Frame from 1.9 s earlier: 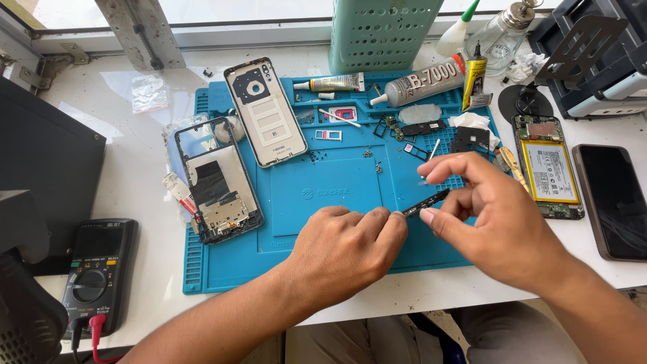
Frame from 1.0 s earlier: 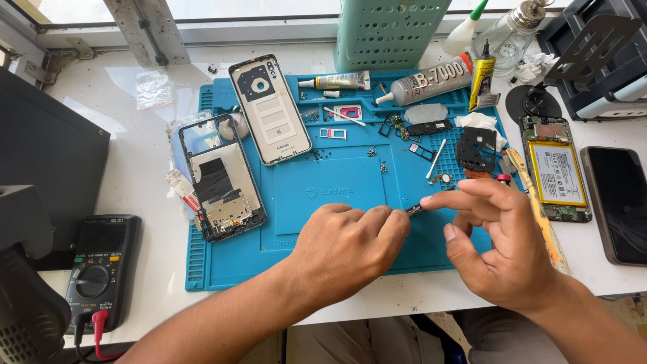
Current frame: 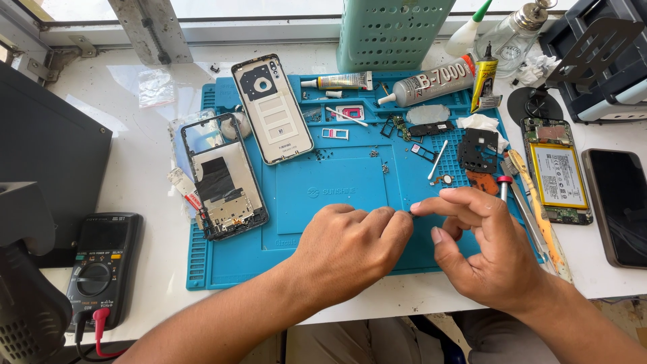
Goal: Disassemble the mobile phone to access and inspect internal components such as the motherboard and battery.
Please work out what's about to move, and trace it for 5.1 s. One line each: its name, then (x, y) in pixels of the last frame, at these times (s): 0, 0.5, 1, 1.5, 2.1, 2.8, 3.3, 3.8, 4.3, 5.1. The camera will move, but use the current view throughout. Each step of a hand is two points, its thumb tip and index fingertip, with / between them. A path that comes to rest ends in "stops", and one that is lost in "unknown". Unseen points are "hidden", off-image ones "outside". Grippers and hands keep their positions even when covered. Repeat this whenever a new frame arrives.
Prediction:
thin black phone circuit board: (412, 214) (412, 213) (421, 209) (430, 204) (431, 203) (413, 214) (442, 199) (413, 215) (443, 199) (434, 204)
right hand: (435, 235)/(446, 197) (439, 233)/(448, 192) (439, 237)/(444, 200) (439, 237)/(440, 202) (440, 237)/(438, 203) (441, 237)/(446, 200) (438, 236)/(435, 206) (443, 237)/(448, 200) (441, 236)/(430, 207) (436, 241)/(437, 208)

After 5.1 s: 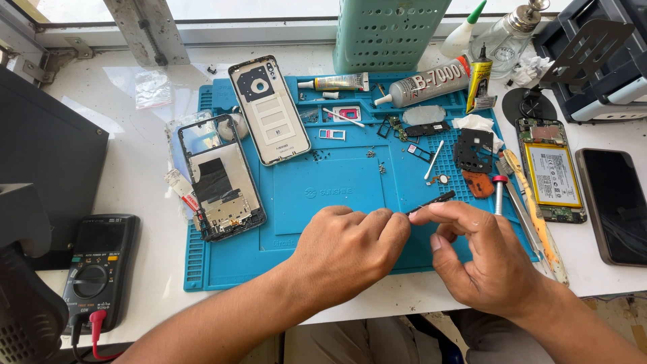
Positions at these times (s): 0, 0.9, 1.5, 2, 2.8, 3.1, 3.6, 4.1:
left hand: (385, 221)/(388, 233) (387, 221)/(389, 234) (402, 226)/(395, 233) (396, 219)/(392, 231) (393, 219)/(389, 236) stops
right hand: (433, 241)/(433, 207) (441, 240)/(444, 206) (427, 216)/(457, 153) (417, 222)/(419, 167) (416, 222)/(416, 170) (420, 221)/(418, 170) (420, 206)/(419, 172) (415, 206)/(414, 176)

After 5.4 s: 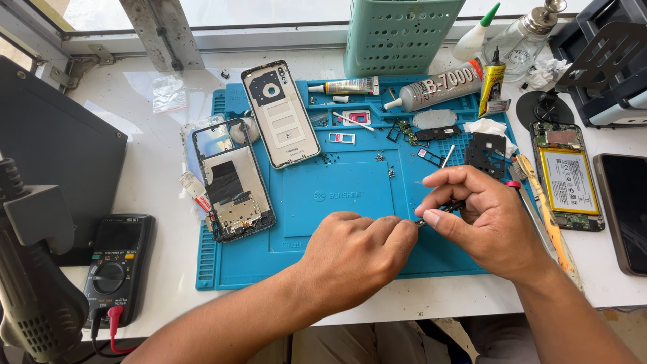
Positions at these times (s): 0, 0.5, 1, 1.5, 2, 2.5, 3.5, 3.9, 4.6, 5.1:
right hand: (428, 214)/(426, 186) (424, 217)/(424, 189) (424, 218)/(426, 189) (424, 217)/(425, 189) (422, 220)/(418, 196) (422, 219)/(418, 199) (425, 230)/(418, 205) stops

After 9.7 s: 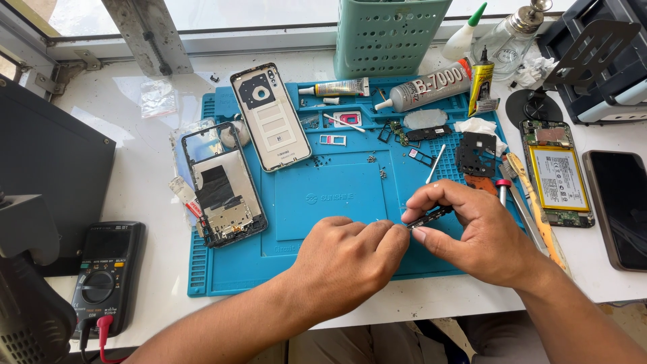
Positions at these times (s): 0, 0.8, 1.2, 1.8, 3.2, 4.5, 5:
thin black phone circuit board: (430, 216) (430, 217) (429, 217) (433, 214) (435, 214) (422, 220) (417, 226)
right hand: (416, 230)/(410, 210) (419, 231)/(410, 210) (416, 232)/(408, 210) (422, 224)/(411, 210) (418, 220)/(409, 211) (450, 214)/(439, 228) (431, 220)/(434, 236)

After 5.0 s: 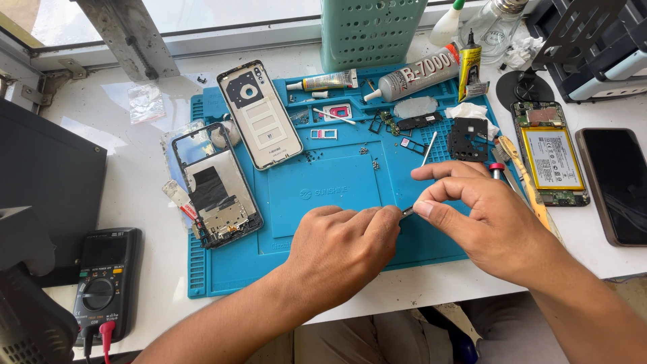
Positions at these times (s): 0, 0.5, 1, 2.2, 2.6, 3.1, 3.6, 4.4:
thin black phone circuit board: (407, 212) (408, 212) (407, 211) (415, 213) (416, 214) (418, 212) (435, 202) (438, 200)
left hand: (390, 218)/(382, 234) (382, 216)/(380, 238) (390, 218)/(382, 236) (398, 226)/(410, 217) (405, 231)/(408, 219) stops
right hand: (421, 206)/(426, 222) (417, 208)/(422, 225) (417, 206)/(421, 223) (421, 207)/(428, 227) (422, 210)/(425, 229) (427, 203)/(421, 221) (421, 214)/(420, 205) (418, 214)/(418, 205)

